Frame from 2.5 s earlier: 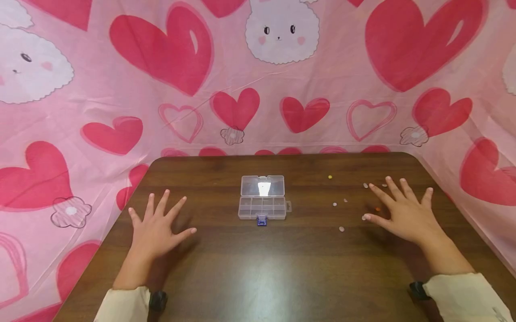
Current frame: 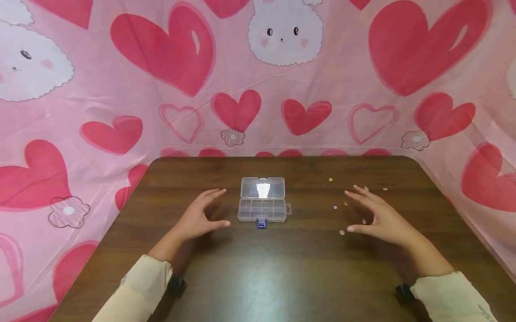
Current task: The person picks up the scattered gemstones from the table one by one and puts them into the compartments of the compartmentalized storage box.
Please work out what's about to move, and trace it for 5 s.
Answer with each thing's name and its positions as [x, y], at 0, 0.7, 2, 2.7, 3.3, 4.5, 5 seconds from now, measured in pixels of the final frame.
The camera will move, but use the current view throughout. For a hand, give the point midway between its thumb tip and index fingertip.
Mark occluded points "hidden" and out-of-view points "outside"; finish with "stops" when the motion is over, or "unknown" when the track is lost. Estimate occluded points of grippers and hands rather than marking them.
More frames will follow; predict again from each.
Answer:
pale pink oval gemstone: [342, 233] [342, 233] [342, 233] [340, 230] [333, 219] [321, 209] [313, 206]
left hand: [227, 208] [238, 206] [242, 209] stops
right hand: [347, 213] [341, 222] [344, 235] [341, 234] [336, 223] [324, 211] [315, 207]

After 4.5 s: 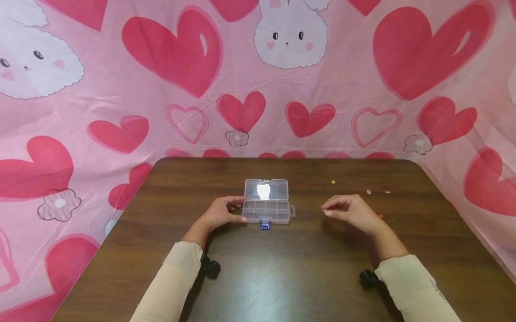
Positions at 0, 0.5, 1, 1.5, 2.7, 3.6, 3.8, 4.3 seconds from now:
pale pink oval gemstone: [323, 210] [315, 206] [300, 202] [287, 196] [261, 198] [252, 205] hidden hidden
right hand: [326, 212] [317, 208] [302, 205] [288, 199] [262, 200] [251, 206] [251, 207] [256, 203]

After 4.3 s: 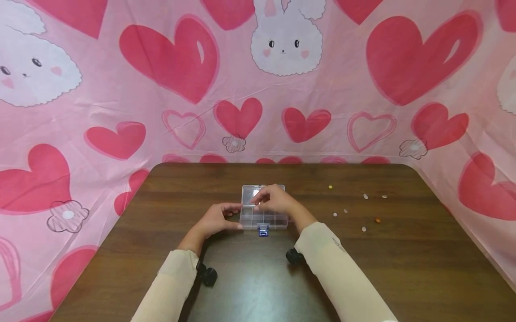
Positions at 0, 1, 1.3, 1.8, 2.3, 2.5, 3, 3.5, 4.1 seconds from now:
right hand: [253, 208] [266, 210] [272, 210] [280, 211] [291, 210] [297, 209] [311, 212] [327, 213] [337, 216]

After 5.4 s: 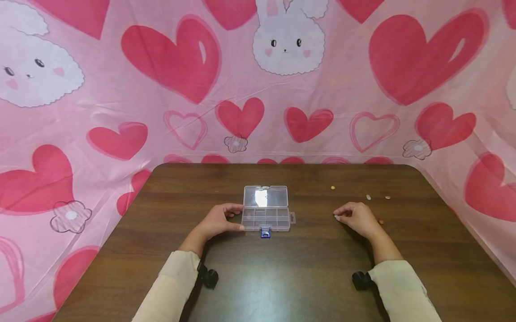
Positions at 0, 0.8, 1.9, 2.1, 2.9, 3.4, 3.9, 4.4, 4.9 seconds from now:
small white round gemstone: [335, 216] [329, 210] [307, 202] [302, 199] [282, 197] [273, 198] [262, 203] [260, 209] hidden
right hand: [338, 218] [331, 211] [309, 204] [304, 202] [283, 198] [272, 199] [263, 205] [260, 211] [262, 210]

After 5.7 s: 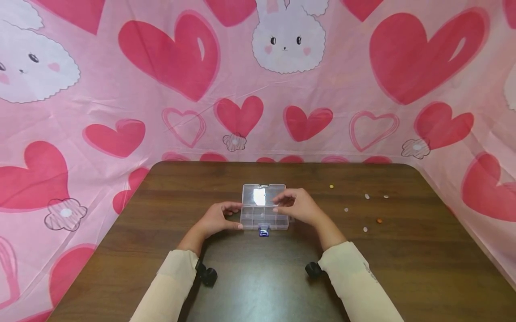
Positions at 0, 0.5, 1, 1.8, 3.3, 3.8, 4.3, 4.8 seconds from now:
right hand: [274, 208] [285, 210] [300, 213] [324, 218] [361, 224] [368, 228] stops

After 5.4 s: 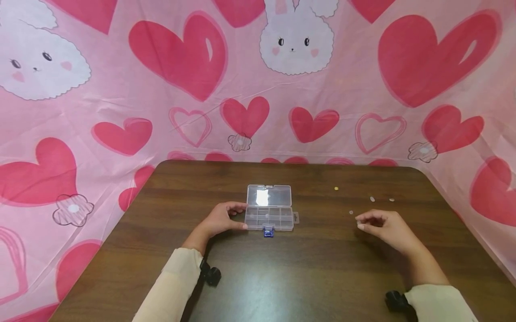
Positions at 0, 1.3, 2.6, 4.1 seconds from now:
pale lilac gemstone: [358, 222] [331, 216] [309, 211] [290, 209]
right hand: [360, 225] [333, 218] [310, 215] [290, 212]

